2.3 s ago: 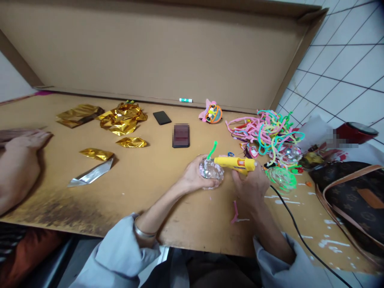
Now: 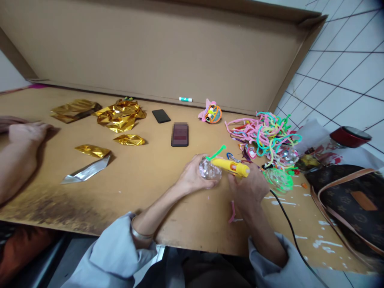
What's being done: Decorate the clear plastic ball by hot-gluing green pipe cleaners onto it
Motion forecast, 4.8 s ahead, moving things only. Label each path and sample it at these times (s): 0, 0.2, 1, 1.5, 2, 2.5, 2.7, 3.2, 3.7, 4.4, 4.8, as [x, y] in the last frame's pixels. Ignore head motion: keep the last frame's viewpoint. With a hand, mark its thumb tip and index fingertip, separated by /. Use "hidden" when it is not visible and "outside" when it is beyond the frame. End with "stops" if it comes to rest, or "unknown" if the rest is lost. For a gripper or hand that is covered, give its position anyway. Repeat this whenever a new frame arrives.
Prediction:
yellow hot glue gun: [232, 167] [230, 167] [233, 166] [229, 166] [238, 163] [240, 162] [240, 162] [240, 161] [239, 164] stops

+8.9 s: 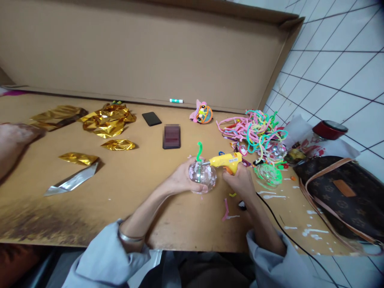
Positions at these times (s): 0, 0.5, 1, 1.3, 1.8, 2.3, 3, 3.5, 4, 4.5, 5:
clear plastic ball with green pipe cleaner: [202, 174] [200, 172] [197, 168] [193, 166] [204, 175] [204, 176] [202, 171] [201, 169] stops
left hand: [208, 191]/[206, 164] [206, 188]/[203, 163] [204, 180]/[198, 157] [201, 173]/[193, 153] [209, 190]/[205, 166] [210, 190]/[209, 165] [210, 184]/[202, 160] [211, 183]/[201, 156] [209, 183]/[199, 160] stops
right hand: [225, 171]/[229, 170] [225, 173]/[228, 171] [225, 167]/[231, 166] [227, 165]/[234, 165] [231, 163]/[231, 158] [205, 160]/[197, 159] [218, 173]/[205, 170] [215, 178]/[202, 176] [217, 177]/[205, 176] stops

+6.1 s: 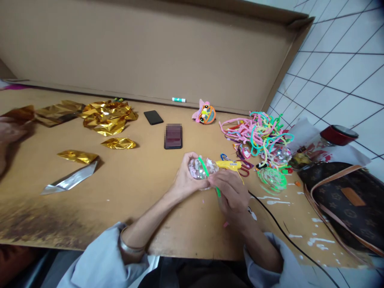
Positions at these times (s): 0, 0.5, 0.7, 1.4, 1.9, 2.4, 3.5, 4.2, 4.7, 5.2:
right hand: [220, 184]/[206, 181] [220, 187]/[206, 187] [219, 189]/[206, 188] [227, 190]/[214, 188] [225, 190]/[212, 188] [221, 189]/[209, 189] [215, 188]/[208, 186] [215, 188]/[206, 186] [223, 179]/[214, 177] [219, 182]/[210, 178]

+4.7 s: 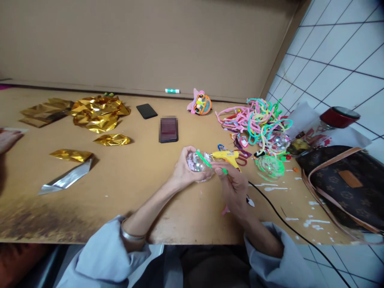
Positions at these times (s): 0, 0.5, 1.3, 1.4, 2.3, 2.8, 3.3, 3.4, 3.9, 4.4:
clear plastic ball with green pipe cleaner: [198, 162] [198, 162] [200, 162] [200, 162] [206, 169] [207, 172] [210, 177] [210, 177] [207, 172] [204, 167]
left hand: [210, 175]/[196, 153] [210, 175]/[196, 154] [208, 176]/[197, 155] [209, 177]/[197, 155] [212, 185]/[203, 156] [214, 187]/[213, 160] [216, 190]/[217, 163] [215, 191]/[218, 164] [216, 188]/[209, 157] [212, 182]/[202, 153]
right hand: [218, 169]/[209, 167] [215, 172]/[205, 168] [213, 174]/[205, 172] [213, 175]/[205, 172] [222, 202]/[214, 205] [239, 197]/[226, 202] [256, 176]/[240, 180] [257, 173]/[242, 179] [256, 168]/[244, 178] [226, 187]/[217, 195]

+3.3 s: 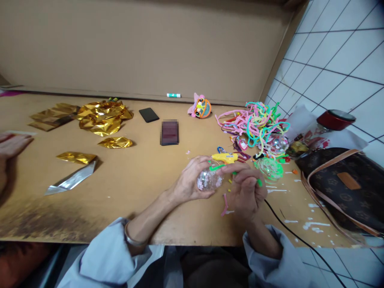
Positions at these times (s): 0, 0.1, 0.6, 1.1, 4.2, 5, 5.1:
clear plastic ball with green pipe cleaner: [209, 179] [209, 179] [206, 174] [203, 169] [197, 163] stops
left hand: [215, 192]/[216, 165] [214, 192]/[217, 166] [215, 190]/[208, 160] [211, 184]/[202, 155] [189, 156]/[194, 150] [194, 161]/[188, 150] [193, 161]/[187, 150]
right hand: [251, 177]/[236, 181] [252, 174]/[239, 180] [252, 169]/[241, 179] [224, 188]/[215, 196] [203, 177]/[214, 172] stops

